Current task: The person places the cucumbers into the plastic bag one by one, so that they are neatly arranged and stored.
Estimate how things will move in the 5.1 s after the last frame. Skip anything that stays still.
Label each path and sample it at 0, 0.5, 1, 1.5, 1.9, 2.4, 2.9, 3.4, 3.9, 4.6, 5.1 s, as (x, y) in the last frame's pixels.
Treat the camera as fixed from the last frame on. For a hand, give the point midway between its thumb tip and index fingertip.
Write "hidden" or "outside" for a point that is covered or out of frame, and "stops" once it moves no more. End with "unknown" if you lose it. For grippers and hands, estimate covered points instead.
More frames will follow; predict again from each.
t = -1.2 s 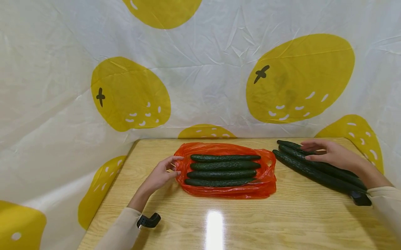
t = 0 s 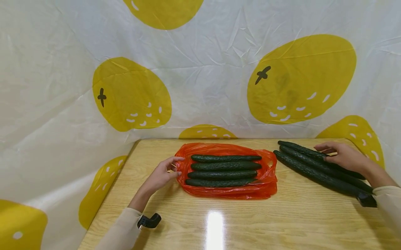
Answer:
thick dark green cucumber: (323, 158) (323, 158) (323, 158) (323, 160) (320, 158) (310, 154) (297, 153) (282, 155) (267, 156) (249, 159) (239, 163)
right hand: (324, 154) (326, 157) (327, 158) (326, 159) (323, 158) (315, 153) (303, 153) (288, 155) (274, 157) (257, 160) (246, 163)

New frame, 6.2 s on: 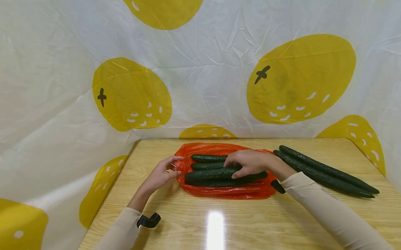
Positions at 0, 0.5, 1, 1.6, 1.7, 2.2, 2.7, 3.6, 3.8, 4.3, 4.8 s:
right hand: (232, 174) (232, 177) (231, 178) (235, 177) (237, 177) (247, 172) (259, 170) (289, 169) (295, 169) (311, 163) (318, 159)

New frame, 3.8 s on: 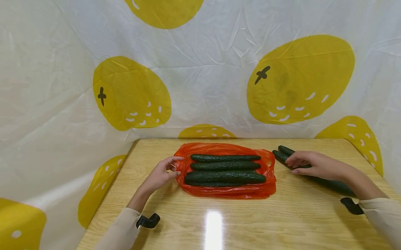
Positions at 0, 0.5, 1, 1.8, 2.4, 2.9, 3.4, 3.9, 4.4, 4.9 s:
right hand: (294, 169) (310, 163) (317, 159) (318, 161) (317, 163) (316, 163) (316, 164) (319, 166) stops

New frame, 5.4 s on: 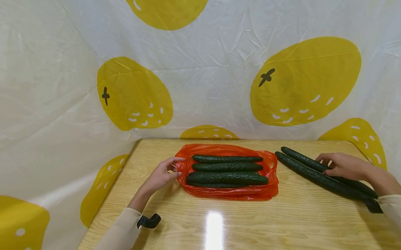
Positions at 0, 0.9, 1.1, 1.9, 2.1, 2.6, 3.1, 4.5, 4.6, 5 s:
slender dark green cucumber: (330, 171) (324, 167) (320, 166) (307, 161) (302, 161) (293, 161) (283, 159) (256, 161) (254, 162) (246, 163)
right hand: (323, 169) (317, 165) (315, 164) (302, 160) (299, 160) (291, 159) (281, 159) (255, 163) (254, 163) (247, 164)

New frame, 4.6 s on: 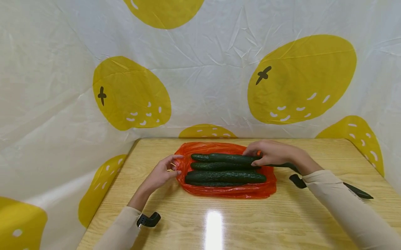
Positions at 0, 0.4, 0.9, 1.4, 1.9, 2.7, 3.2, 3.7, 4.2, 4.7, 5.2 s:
slender dark green cucumber: (252, 160) (244, 161) (238, 164) (232, 164) (229, 166) stops
right hand: (251, 162) (245, 163) (240, 164) (233, 165) (228, 166) (241, 164) (259, 163) (279, 163) (294, 166) (305, 168) (313, 170)

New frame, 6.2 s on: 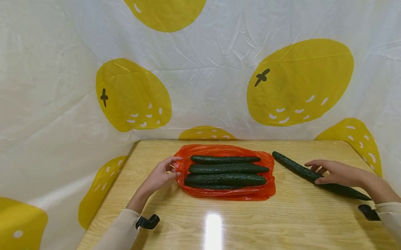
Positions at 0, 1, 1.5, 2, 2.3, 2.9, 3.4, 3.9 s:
long pointed green cucumber: (320, 179) (320, 179) (316, 178) (310, 171) (305, 166) (288, 159) (272, 156) (258, 154)
right hand: (315, 173) (316, 177) (313, 176) (308, 169) (305, 165) (290, 159) (275, 157) (263, 155)

